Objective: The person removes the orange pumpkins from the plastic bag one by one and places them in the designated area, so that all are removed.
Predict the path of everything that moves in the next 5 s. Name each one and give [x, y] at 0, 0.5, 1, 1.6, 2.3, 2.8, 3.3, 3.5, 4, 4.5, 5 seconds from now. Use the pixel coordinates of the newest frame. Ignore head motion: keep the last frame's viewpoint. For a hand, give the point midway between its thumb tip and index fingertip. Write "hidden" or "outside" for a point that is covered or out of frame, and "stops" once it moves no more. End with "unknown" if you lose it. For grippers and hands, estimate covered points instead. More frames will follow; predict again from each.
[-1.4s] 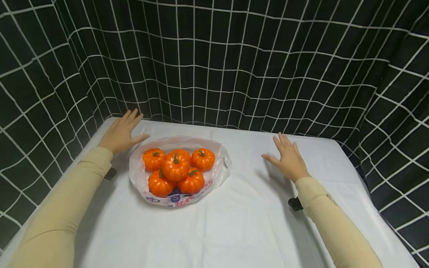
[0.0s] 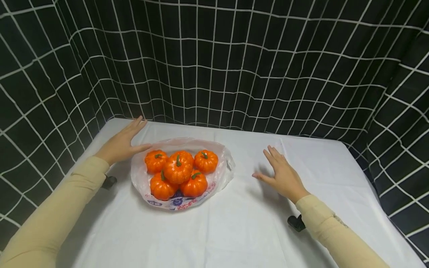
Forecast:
left hand: [164, 133] [164, 138] [164, 144] [161, 148] stops

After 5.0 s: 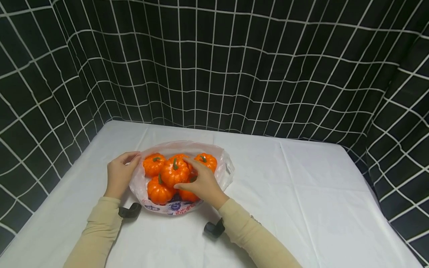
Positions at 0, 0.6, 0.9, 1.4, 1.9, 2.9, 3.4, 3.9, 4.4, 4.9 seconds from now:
small orange pumpkin: [175, 173] [178, 170] [184, 168] [200, 167] [218, 165] [250, 160] [257, 160] [264, 162] [265, 165] [265, 167]
right hand: [191, 167] [193, 165] [200, 165] [214, 164] [230, 163] [260, 158] [266, 158] [273, 159] [275, 162] [275, 163]

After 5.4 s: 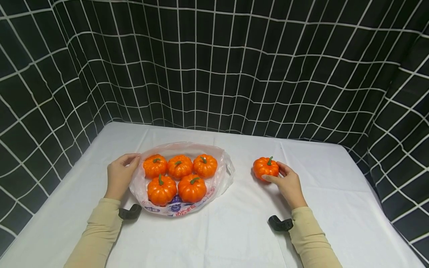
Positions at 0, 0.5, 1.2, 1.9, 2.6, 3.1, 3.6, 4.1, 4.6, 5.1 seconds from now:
right hand: [276, 165] [275, 167] [277, 169] [268, 171] [247, 174] [236, 176] [224, 178] [217, 178] [209, 180] [206, 181]

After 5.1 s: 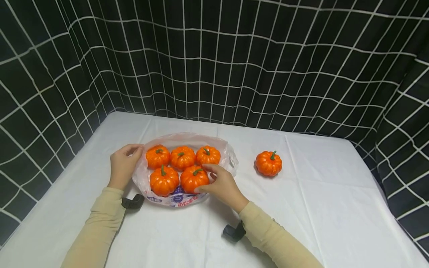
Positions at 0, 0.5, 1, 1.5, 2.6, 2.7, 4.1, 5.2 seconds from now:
small orange pumpkin: [194, 179] [195, 179] [195, 179] [197, 177] [222, 175] [225, 175] [260, 180] [282, 184]
right hand: [209, 173] [208, 173] [209, 173] [212, 170] [235, 171] [237, 172] [271, 176] [290, 178]

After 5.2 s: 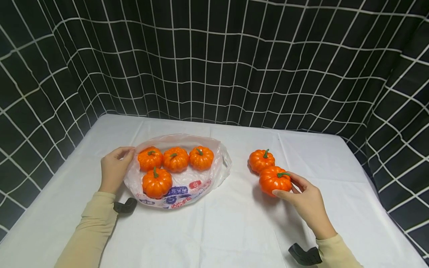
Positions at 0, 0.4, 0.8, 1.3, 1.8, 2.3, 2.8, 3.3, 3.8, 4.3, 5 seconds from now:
small orange pumpkin: [276, 182] [283, 180] [291, 178] [300, 172] [299, 165] stops
right hand: [283, 176] [290, 175] [299, 173] [306, 167] [305, 160] [304, 160] [305, 161] [303, 161] [304, 161] [307, 161] [293, 166]

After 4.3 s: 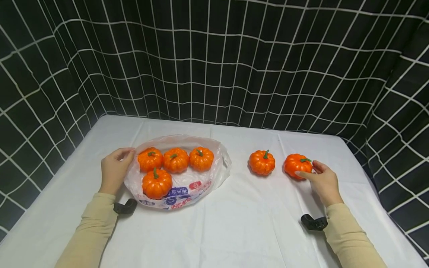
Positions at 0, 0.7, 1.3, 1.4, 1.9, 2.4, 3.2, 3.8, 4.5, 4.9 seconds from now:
small orange pumpkin: [157, 184] [157, 184] [157, 184] [157, 184] [157, 184] [157, 184] [157, 184] [157, 184] [158, 184] [171, 181]
right hand: [307, 162] [294, 166] [255, 170] [249, 170] [228, 170] [209, 171] [181, 174] [176, 176] [175, 177] [188, 174]

